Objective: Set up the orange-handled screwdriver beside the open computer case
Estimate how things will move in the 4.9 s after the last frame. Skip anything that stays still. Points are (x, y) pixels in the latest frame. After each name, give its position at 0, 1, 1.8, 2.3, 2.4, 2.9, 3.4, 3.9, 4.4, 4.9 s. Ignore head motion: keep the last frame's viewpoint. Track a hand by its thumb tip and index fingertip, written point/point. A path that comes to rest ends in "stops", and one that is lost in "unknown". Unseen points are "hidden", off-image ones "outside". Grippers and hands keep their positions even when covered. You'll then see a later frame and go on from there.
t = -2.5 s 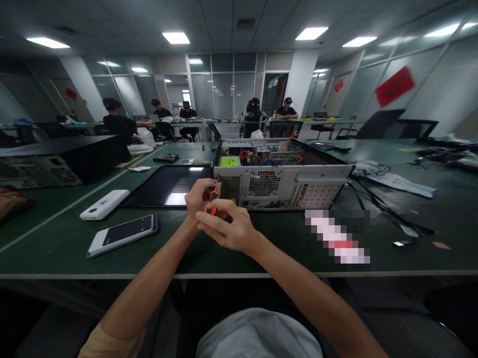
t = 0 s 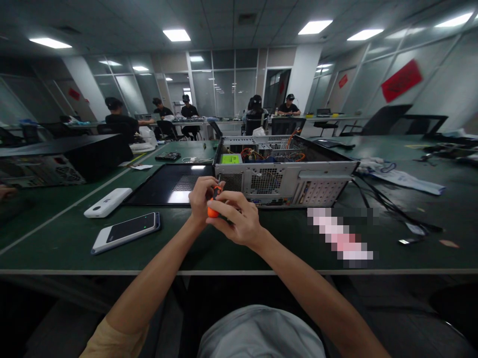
right hand: (208, 221)/(210, 204) (206, 222)/(211, 209) (208, 221)/(212, 209) (206, 224)/(207, 210) (208, 223)/(205, 212) (207, 226)/(203, 211) (207, 222)/(199, 211) (209, 221)/(206, 211) (211, 221)/(206, 207) (217, 223)/(204, 213)

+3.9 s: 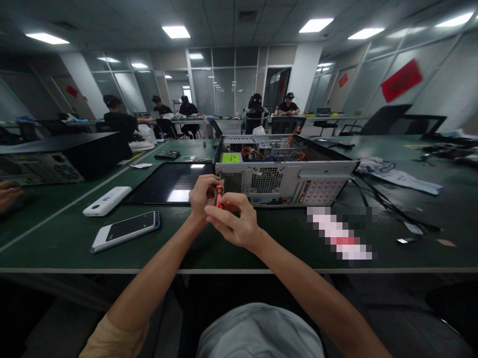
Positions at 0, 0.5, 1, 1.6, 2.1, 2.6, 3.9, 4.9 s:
right hand: (209, 220)/(206, 209) (211, 220)/(206, 206) (217, 221)/(204, 212) (210, 219)/(208, 207) (214, 219)/(200, 208) (209, 220)/(203, 208) (222, 206)/(210, 199) (216, 209)/(217, 208)

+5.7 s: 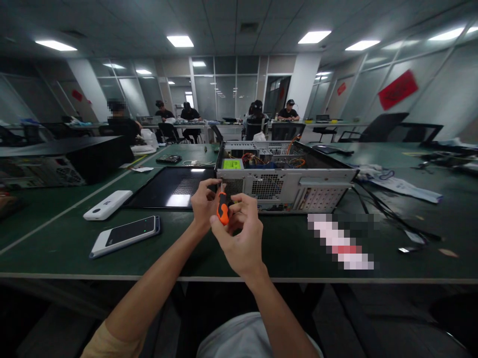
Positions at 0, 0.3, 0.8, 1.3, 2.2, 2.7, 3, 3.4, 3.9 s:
orange and black screwdriver: (223, 204) (215, 207) (221, 201) (240, 218) (258, 207) (258, 206) (257, 207) (251, 209) (249, 207)
left hand: (224, 185)/(217, 183) (223, 185)/(217, 182) (224, 187)/(220, 186) (234, 194)/(229, 195) (239, 199)/(234, 201) (239, 199)/(234, 200) (239, 199)/(234, 200) (239, 199)/(235, 201) (252, 190)/(247, 171)
right hand: (214, 217)/(228, 201) (200, 218)/(213, 207) (218, 213)/(225, 206) (242, 230)/(243, 219) (261, 218)/(255, 205) (256, 216)/(253, 204) (254, 216)/(253, 203) (245, 218)/(249, 202) (240, 221)/(253, 210)

